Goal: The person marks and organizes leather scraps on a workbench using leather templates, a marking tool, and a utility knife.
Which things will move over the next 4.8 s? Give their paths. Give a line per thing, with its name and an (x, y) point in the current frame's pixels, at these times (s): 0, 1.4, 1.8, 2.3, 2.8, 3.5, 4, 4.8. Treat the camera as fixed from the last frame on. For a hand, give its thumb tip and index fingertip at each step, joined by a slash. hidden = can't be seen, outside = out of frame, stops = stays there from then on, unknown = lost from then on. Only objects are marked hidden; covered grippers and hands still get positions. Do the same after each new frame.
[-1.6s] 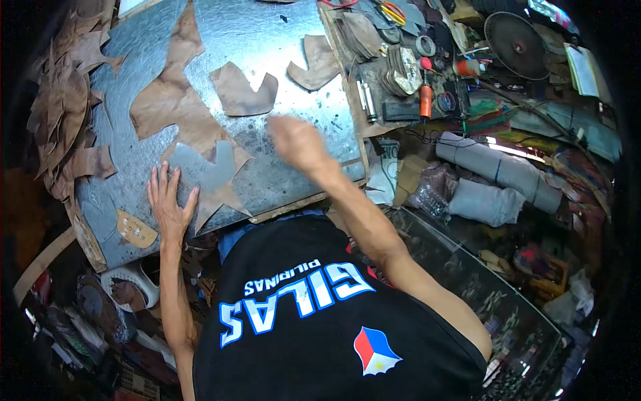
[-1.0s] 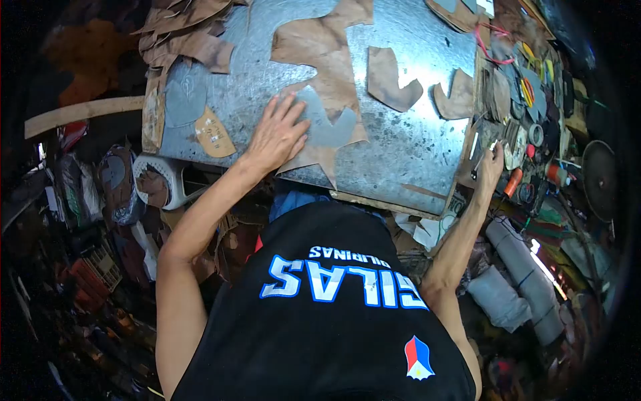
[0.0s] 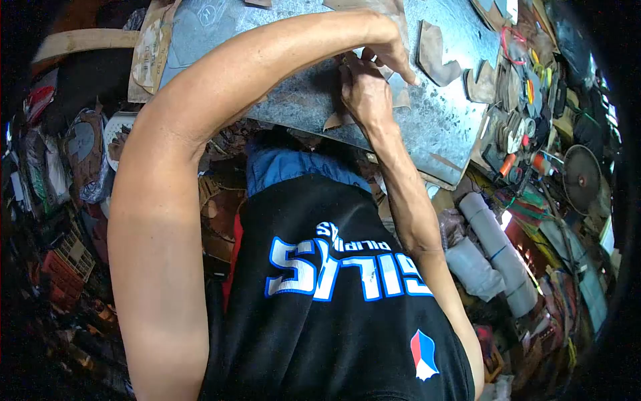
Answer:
utility knife with brass collar: (347, 66) (350, 108) (363, 157) (386, 136) (412, 113) (361, 37) (358, 37) (381, 28)
left hand: (417, 89)/(393, 65) (338, 103)/(353, 84) (339, 104)/(356, 82) (344, 88)/(352, 80) (357, 98)/(355, 81) (353, 91)/(351, 83) (352, 88)/(351, 83) (354, 95)/(353, 81)
right hand: (345, 71)/(344, 56) (355, 117)/(357, 103) (364, 161)/(365, 145) (327, 150)/(315, 121) (408, 111)/(402, 102) (367, 45)/(356, 36) (367, 45)/(355, 37) (385, 34)/(375, 29)

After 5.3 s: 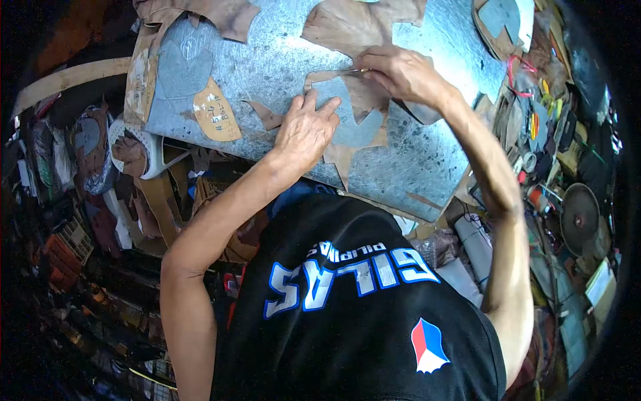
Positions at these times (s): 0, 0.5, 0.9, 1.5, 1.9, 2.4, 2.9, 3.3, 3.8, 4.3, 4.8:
utility knife with brass collar: (364, 71) (352, 95) (351, 96) (361, 134) (363, 140) (370, 124) (377, 124) (383, 124) stops
left hand: (327, 134)/(327, 121) (327, 132)/(339, 104) (327, 131)/(336, 102) (328, 133)/(342, 107) (328, 132)/(342, 105) (328, 134)/(342, 105) (329, 120)/(354, 109) (328, 121)/(355, 110) (343, 121)/(370, 114) stops
right hand: (371, 78)/(361, 69) (355, 100)/(355, 86) (358, 101)/(354, 87) (364, 140)/(364, 128) (366, 146)/(366, 135) (386, 131)/(370, 121) (398, 104)/(382, 101) (397, 94)/(388, 90) (396, 137)/(397, 121) stops

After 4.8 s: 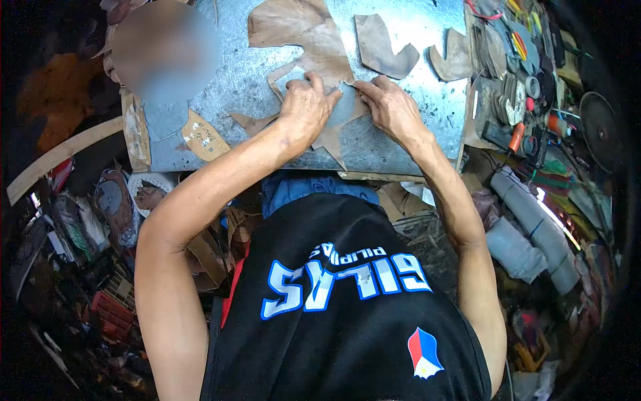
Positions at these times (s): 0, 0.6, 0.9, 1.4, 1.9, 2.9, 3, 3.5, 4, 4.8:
utility knife with brass collar: (356, 88) (365, 99) (364, 105) (355, 124) (359, 142) (309, 134) (309, 134) (338, 131) (352, 125) (358, 115)
left hand: (312, 102)/(335, 89) (311, 101)/(336, 89) (312, 101)/(336, 89) (314, 102)/(338, 88) (311, 107)/(319, 90) (302, 119)/(306, 97) stops
right hand: (367, 96)/(360, 84) (372, 107)/(369, 95) (368, 111)/(366, 98) (356, 126)/(359, 113) (358, 145)/(365, 132) (324, 137)/(313, 129) (325, 137)/(314, 129) (350, 131)/(339, 126) (360, 123)/(348, 118) (367, 112)/(353, 112)

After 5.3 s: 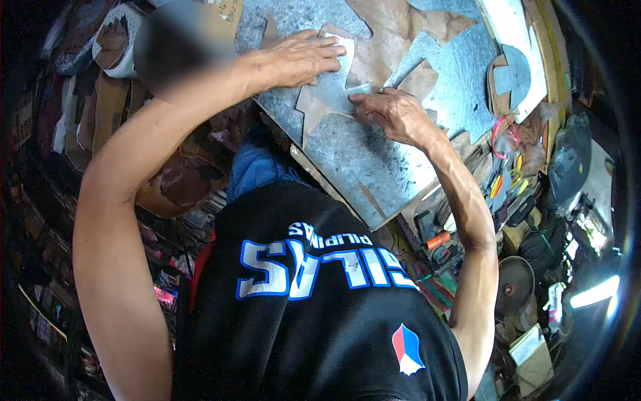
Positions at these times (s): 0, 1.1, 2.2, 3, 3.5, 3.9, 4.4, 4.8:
gray V-shaped template: (334, 92) (339, 80) (382, 179) stops
utility knife with brass collar: (363, 117) (393, 83) (427, 153) (513, 260) (481, 177) (476, 240) (479, 249) (482, 256)
large irregular brown leather sheet: (391, 28) (391, 28) (396, 22) (406, 29) (427, 41) (444, 65) stops
V-shaped brown leather piece: hidden hidden (344, 91) (428, 114) (423, 102) stops
left hand: (311, 81)/(334, 66) (314, 10)/(328, 4) (368, 60)/(377, 54) (364, 65)/(375, 54) (380, 92)/(396, 80) (357, 137)/(375, 121) (355, 141)/(371, 132) (404, 117)/(420, 114)
right hand: (378, 116)/(362, 108) (369, 103)/(384, 96) (372, 101)/(386, 91) (445, 155)/(446, 148) (438, 126)/(441, 125) (441, 185)/(446, 184) (444, 201)/(451, 200) (439, 197)/(441, 196)

